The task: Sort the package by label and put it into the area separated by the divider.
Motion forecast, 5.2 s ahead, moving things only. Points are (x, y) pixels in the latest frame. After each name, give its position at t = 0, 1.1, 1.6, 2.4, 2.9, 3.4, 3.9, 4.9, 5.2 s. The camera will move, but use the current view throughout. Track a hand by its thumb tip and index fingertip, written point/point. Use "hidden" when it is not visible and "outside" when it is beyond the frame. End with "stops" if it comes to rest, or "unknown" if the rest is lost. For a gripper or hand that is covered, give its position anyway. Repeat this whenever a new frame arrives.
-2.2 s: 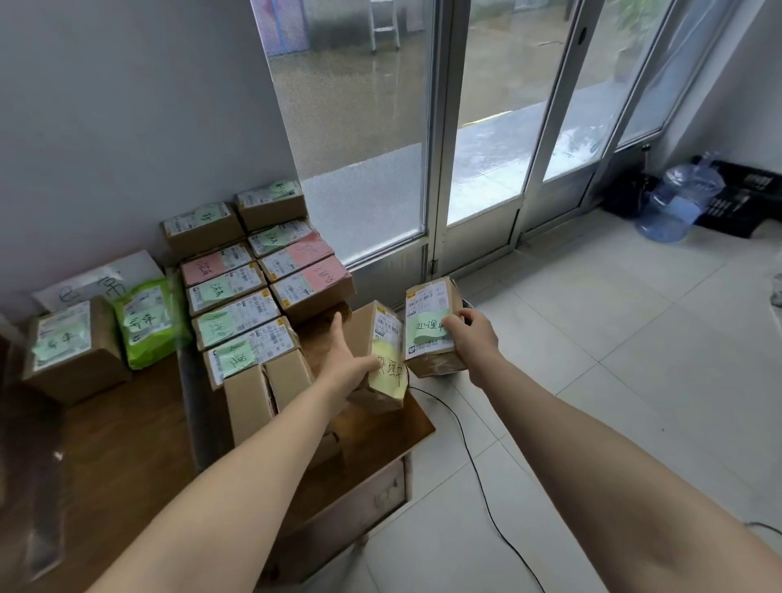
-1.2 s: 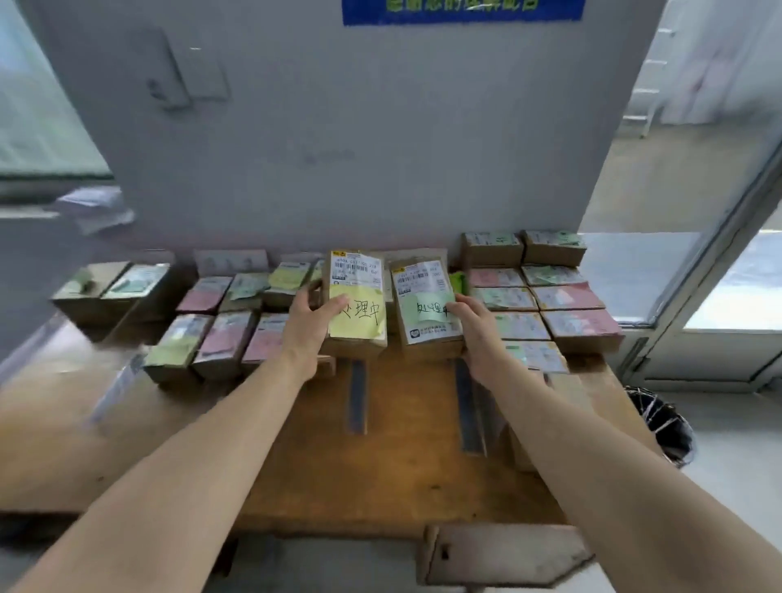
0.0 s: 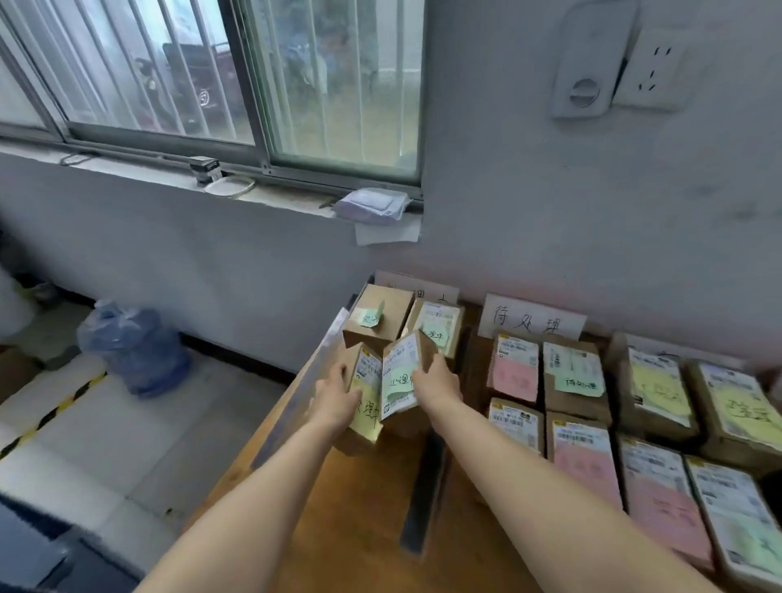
cardboard box with green note: (404, 381) (412, 406) stops
left hand: (359, 385)/(341, 360) (425, 366)/(428, 347) outside outside outside outside outside outside outside
right hand: (417, 368)/(431, 352) (465, 386)/(464, 374) outside outside outside outside outside outside outside

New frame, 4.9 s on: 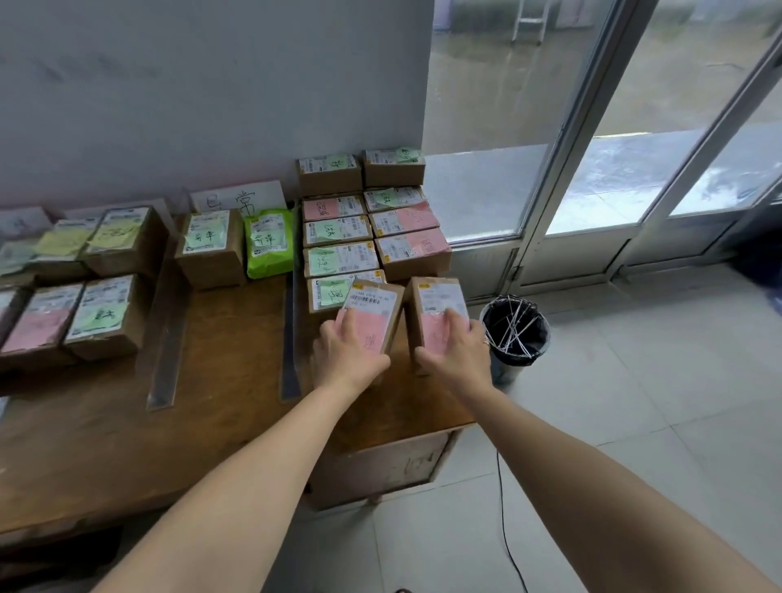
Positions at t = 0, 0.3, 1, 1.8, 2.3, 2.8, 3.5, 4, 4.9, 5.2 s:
cardboard box with pink note: (369, 318) (259, 260) outside outside outside outside stops
cardboard box with pink note: (439, 318) (353, 254) outside outside outside outside stops
cardboard box with green note: (332, 291) (332, 291) (332, 291) (332, 291) (332, 291) (332, 291) (332, 291) (332, 291) (357, 313) (359, 318)
left hand: (387, 352)/(348, 302) (287, 299)/(231, 247) outside outside outside outside (156, 308)/(166, 296) (309, 255)/(314, 250) (349, 314)/(340, 273) (353, 315)/(338, 285)
right hand: (414, 349)/(444, 315) (321, 292)/(359, 244) outside outside outside outside (214, 303)/(227, 295) (358, 279)/(359, 265) (363, 324)/(341, 290) (349, 269)/(336, 250)

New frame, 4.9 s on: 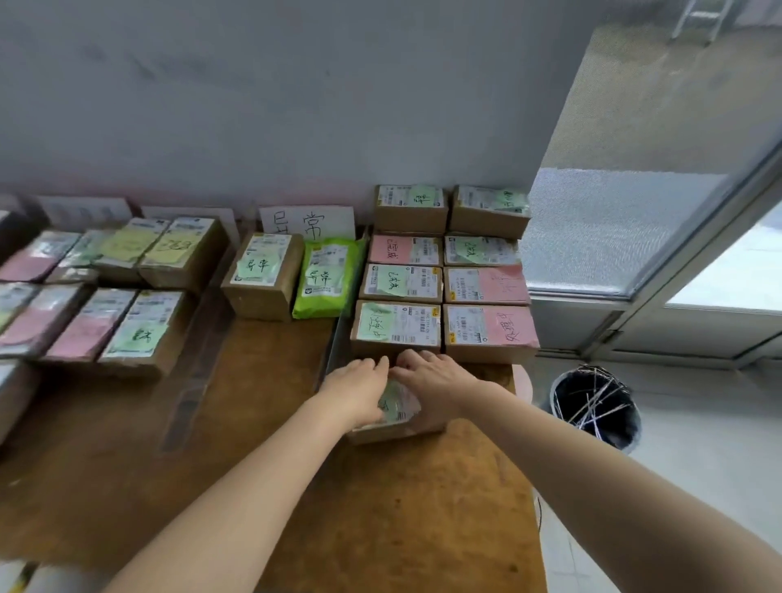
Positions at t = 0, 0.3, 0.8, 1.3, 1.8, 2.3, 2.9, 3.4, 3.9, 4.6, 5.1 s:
cardboard box with green note: (397, 406) (398, 413) (395, 414) (388, 435) (451, 424) (481, 430) (96, 313) outside outside outside outside
cardboard box with green note: (397, 326) (397, 326) (399, 325) (404, 354) (398, 389) (408, 419) outside outside outside outside outside
left hand: (386, 411)/(388, 350) (391, 411)/(384, 361) (379, 343)/(392, 301) (398, 388)/(397, 328) (413, 417)/(392, 352) (422, 461)/(393, 385) outside outside outside outside outside
right hand: (401, 424)/(386, 368) (401, 345)/(392, 314) (413, 339)/(408, 319) (398, 402)/(402, 372) (450, 397)/(477, 366) (448, 455)/(476, 404) (64, 374)/(79, 298) outside outside outside outside

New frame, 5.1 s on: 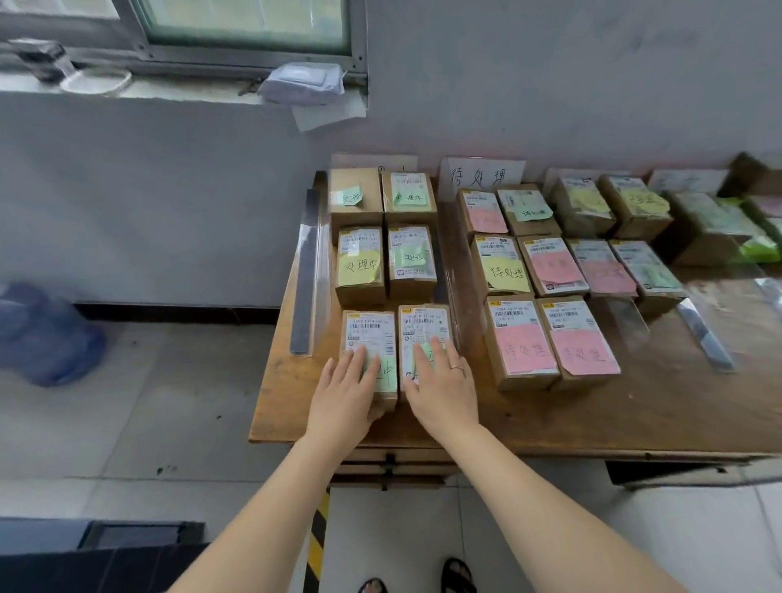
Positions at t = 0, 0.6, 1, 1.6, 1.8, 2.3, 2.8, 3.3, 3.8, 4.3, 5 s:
cardboard box with green note: (426, 346) (412, 323) stops
cardboard box with green note: (369, 355) (360, 328) stops
left hand: (379, 396)/(374, 343) (406, 319)/(402, 302) (658, 263)/(653, 248) outside outside outside outside outside outside outside outside
right hand: (407, 371)/(417, 335) (422, 317)/(421, 298) (691, 292)/(687, 285) outside outside outside outside outside outside outside outside

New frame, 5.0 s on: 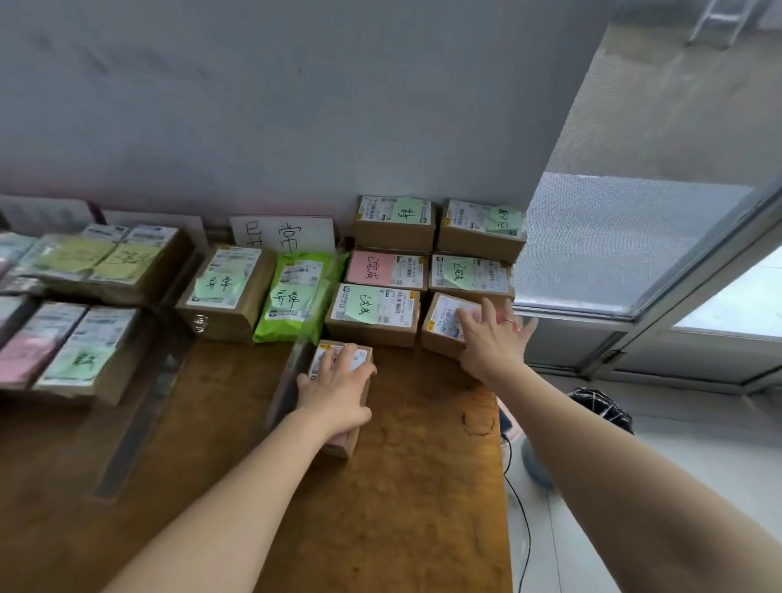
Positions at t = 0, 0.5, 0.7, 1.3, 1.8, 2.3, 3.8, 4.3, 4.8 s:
cardboard box with pink note: (337, 394) (335, 394) (334, 394) (329, 397) (328, 391) (329, 392) outside outside outside
cardboard box with green note: (374, 311) (371, 311) (368, 314) (411, 336) (413, 396) (429, 403) outside outside outside
left hand: (364, 408)/(374, 366) (369, 392)/(353, 340) (368, 393)/(353, 341) (327, 374)/(335, 336) (368, 405)/(366, 356) (362, 405)/(341, 348) outside outside outside
right hand: (466, 351)/(458, 310) (371, 343)/(374, 287) (367, 346)/(372, 287) (420, 377)/(421, 285) (449, 406)/(419, 362) (391, 417)/(412, 370) outside outside outside

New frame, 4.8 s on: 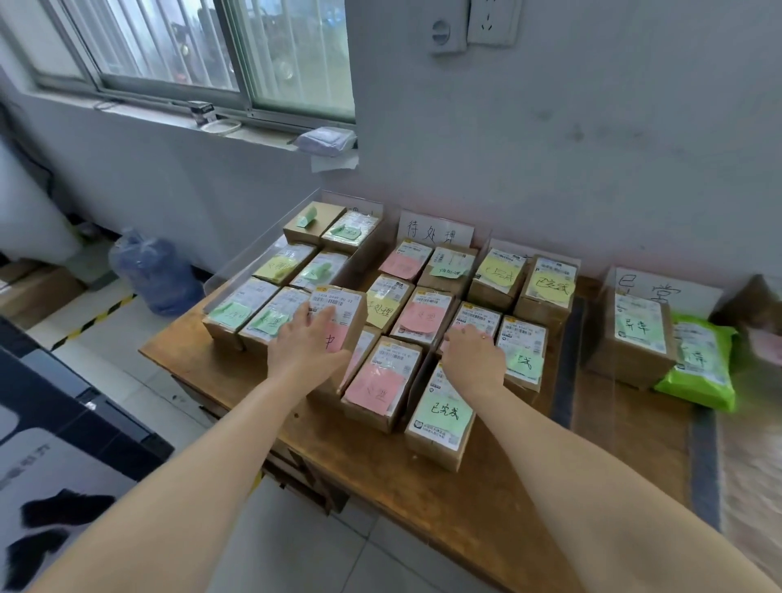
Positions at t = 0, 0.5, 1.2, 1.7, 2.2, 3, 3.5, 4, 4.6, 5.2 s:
cardboard box with pink note: (332, 328) (272, 262) (248, 237) (273, 228) (261, 231) hidden hidden hidden hidden hidden
left hand: (350, 346)/(331, 300) (295, 290)/(285, 249) (271, 266)/(254, 229) (293, 248)/(281, 233) (324, 245)/(334, 229) (718, 409)/(725, 391) outside outside outside outside
right hand: (454, 340)/(451, 333) (370, 289)/(372, 282) (324, 254)/(329, 247) (330, 241)/(333, 235) (355, 251)/(361, 244) outside outside outside outside outside

